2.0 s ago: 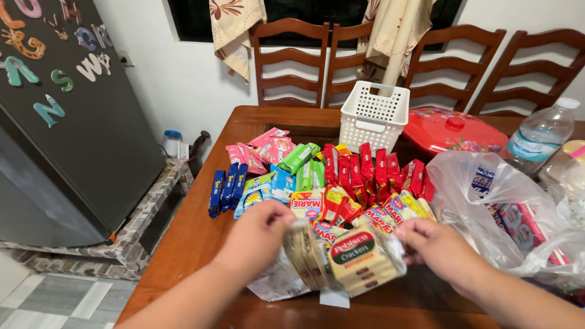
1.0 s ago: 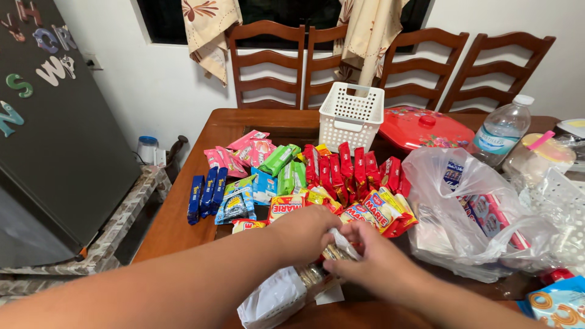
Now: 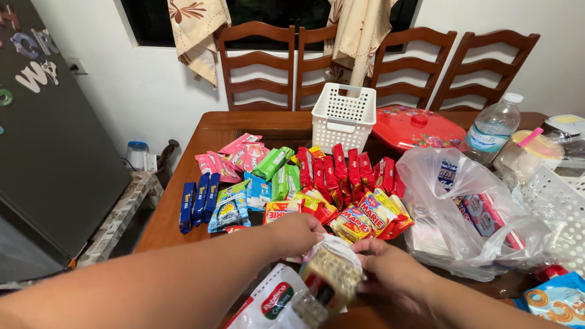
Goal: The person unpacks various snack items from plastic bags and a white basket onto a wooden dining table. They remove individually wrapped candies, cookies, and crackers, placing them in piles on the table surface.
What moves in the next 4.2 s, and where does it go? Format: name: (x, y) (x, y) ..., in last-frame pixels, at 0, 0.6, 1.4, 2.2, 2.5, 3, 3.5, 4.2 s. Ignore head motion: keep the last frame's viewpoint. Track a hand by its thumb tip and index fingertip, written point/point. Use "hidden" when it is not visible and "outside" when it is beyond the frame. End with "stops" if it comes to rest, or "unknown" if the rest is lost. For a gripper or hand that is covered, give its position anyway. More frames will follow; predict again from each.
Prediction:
white and clear Rebisco multipack wrapper: (294, 292) (286, 296) (307, 277) (300, 278) (300, 280) (289, 286) (280, 286) (285, 285)
stack of Rebisco cracker packets: (331, 276) (320, 266) (384, 244) (395, 250) (390, 250) (396, 246) stops
stack of Rebisco cracker packets: hidden hidden (306, 293) (306, 284) (309, 283) (310, 284) (304, 289) (317, 286)
left hand: (324, 239)/(323, 243) (300, 243)/(301, 244) (298, 328)/(275, 258) (275, 327)/(264, 240) (272, 328)/(257, 245) (263, 278)/(237, 285) (243, 269)/(233, 283) (249, 265)/(234, 257)
right hand: (358, 258)/(352, 255) (319, 284)/(320, 268) (389, 227)/(389, 228) (389, 243)/(409, 240) (387, 243)/(405, 237) (332, 248)/(326, 250) (293, 267)/(292, 262) (307, 268)/(308, 272)

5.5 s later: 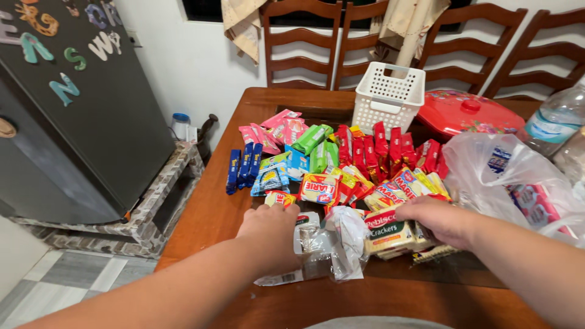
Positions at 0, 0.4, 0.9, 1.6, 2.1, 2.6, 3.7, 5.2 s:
white and clear Rebisco multipack wrapper: (320, 247) (320, 247) (319, 246) (291, 248) (285, 246) (295, 247) (296, 187) (324, 169)
stack of Rebisco cracker packets: (395, 231) (400, 223) (391, 228) (412, 250) stops
stack of Rebisco cracker packets: hidden hidden hidden (315, 251) (313, 251) (316, 256) (348, 201) (344, 231)
left hand: (305, 265)/(289, 217) (299, 266)/(285, 218) (303, 270)/(289, 218) (265, 230)/(229, 220) (254, 225)/(256, 237) (274, 231)/(286, 229) (268, 182)/(274, 181) (287, 170)/(297, 172)
right hand: (394, 212)/(388, 219) (418, 221)/(409, 222) (388, 239)/(403, 247) (342, 225)/(340, 224) (298, 224)/(299, 235) (297, 232)/(302, 234) (365, 177)/(357, 178) (354, 206)/(374, 144)

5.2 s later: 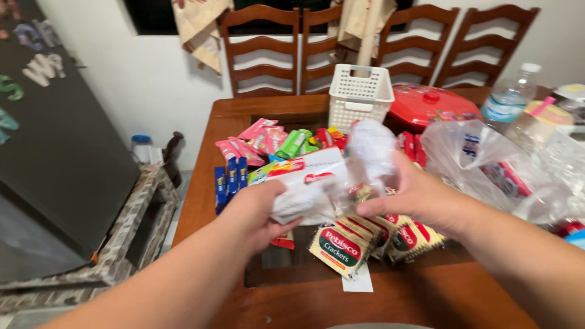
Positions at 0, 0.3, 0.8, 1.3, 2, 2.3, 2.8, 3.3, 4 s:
white and clear Rebisco multipack wrapper: (331, 181) (403, 171) outside (567, 162) (555, 152) outside outside stops
translucent plastic grocery bag: (489, 172) (489, 172) (489, 172) (489, 172) (493, 187) (495, 189) (498, 194) (512, 194) (497, 196)
SkyFlakes cracker multipack: (471, 146) (471, 146) (471, 146) (471, 146) (471, 146) (471, 146) (474, 160) (471, 165) (504, 142)
left hand: (282, 184)/(291, 185) (365, 150)/(382, 166) (483, 144)/(469, 156) (544, 199)/(518, 187) (498, 203)/(487, 185) (488, 168)/(476, 158) (508, 109)/(524, 96) (500, 131)/(500, 117) (459, 146)/(455, 124)
right hand: (361, 211)/(365, 147) (404, 202)/(403, 153) outside (567, 191)/(570, 175) (532, 184)/(559, 176) (572, 139)/outside (476, 157)/(467, 139) (470, 169)/(468, 132) (516, 160)/(515, 121)

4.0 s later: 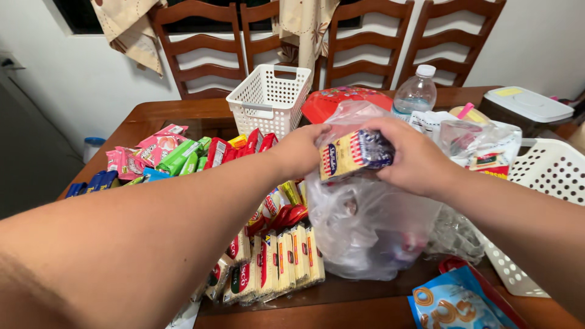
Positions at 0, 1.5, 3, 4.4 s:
stack of Rebisco cracker packets: (300, 256) (300, 256) (300, 256) (285, 235)
stack of Rebisco cracker packets: (256, 272) (256, 272) (211, 225) (182, 199)
stack of Rebisco cracker packets: (219, 272) (219, 272) (198, 232) (174, 216)
translucent plastic grocery bag: (370, 210) (364, 199) stops
SkyFlakes cracker multipack: (355, 154) (194, 205) (149, 269) (165, 236)
white perforated basket: (270, 101) (270, 101) (270, 101) (229, 104)
left hand: (326, 156)/(331, 130) (146, 197)/(171, 183) (117, 253)/(137, 265) (142, 216)/(160, 224)
right hand: (366, 174)/(362, 130) (192, 169)/(203, 153) (191, 261)/(194, 220) (240, 250)/(224, 209)

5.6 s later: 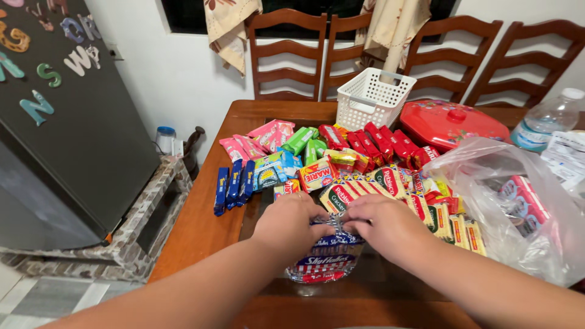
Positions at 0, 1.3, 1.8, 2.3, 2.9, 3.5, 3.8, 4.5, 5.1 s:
SkyFlakes cracker multipack: (324, 251) (334, 222) (333, 169) (331, 165) (330, 163) (301, 154) (311, 163) (331, 183) (341, 194)
clear plastic wrapper scrap: hidden hidden hidden hidden (391, 121) (417, 160) (406, 179) (353, 270) (353, 270)
left hand: (331, 235)/(323, 222) (344, 166)/(344, 166) (339, 124)/(336, 125) (332, 113)/(332, 116) (303, 123)/(301, 124) (272, 114)/(272, 116) (302, 117)/(299, 117) (344, 130)/(334, 125) (338, 151)/(326, 151)
right hand: (353, 228)/(347, 218) (345, 165)/(350, 171) (359, 131)/(359, 131) (359, 107)/(357, 116) (395, 111)/(388, 117) (431, 149)/(429, 155) (404, 138)/(401, 137) (349, 137)/(351, 132) (348, 149)/(350, 148)

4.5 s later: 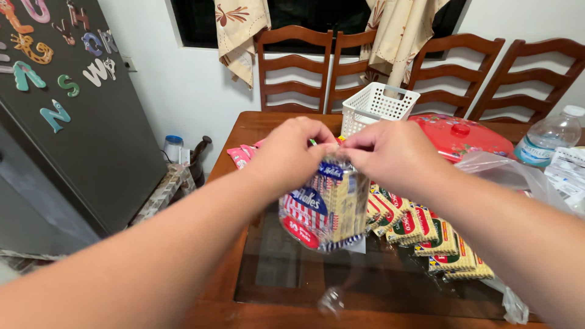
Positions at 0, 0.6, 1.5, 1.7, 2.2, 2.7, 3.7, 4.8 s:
SkyFlakes cracker multipack: (324, 203) (336, 214) (339, 201) (340, 209) (337, 219) (336, 213) (295, 168) (273, 150)
stack of SkyFlakes cracker packets: hidden hidden hidden hidden hidden hidden (322, 168) (346, 167)
left hand: (338, 150)/(328, 145) (333, 170)/(323, 169) (329, 164)/(316, 163) (346, 185)/(307, 152) (327, 166)/(345, 187) (312, 167)/(340, 190) (284, 140)/(262, 163) (277, 127)/(246, 152)
right hand: (343, 157)/(345, 152) (342, 169)/(345, 168) (339, 154)/(344, 162) (342, 157)/(348, 165) (334, 156)/(344, 162) (355, 142)/(349, 147) (321, 181)/(320, 146) (334, 155)/(341, 140)

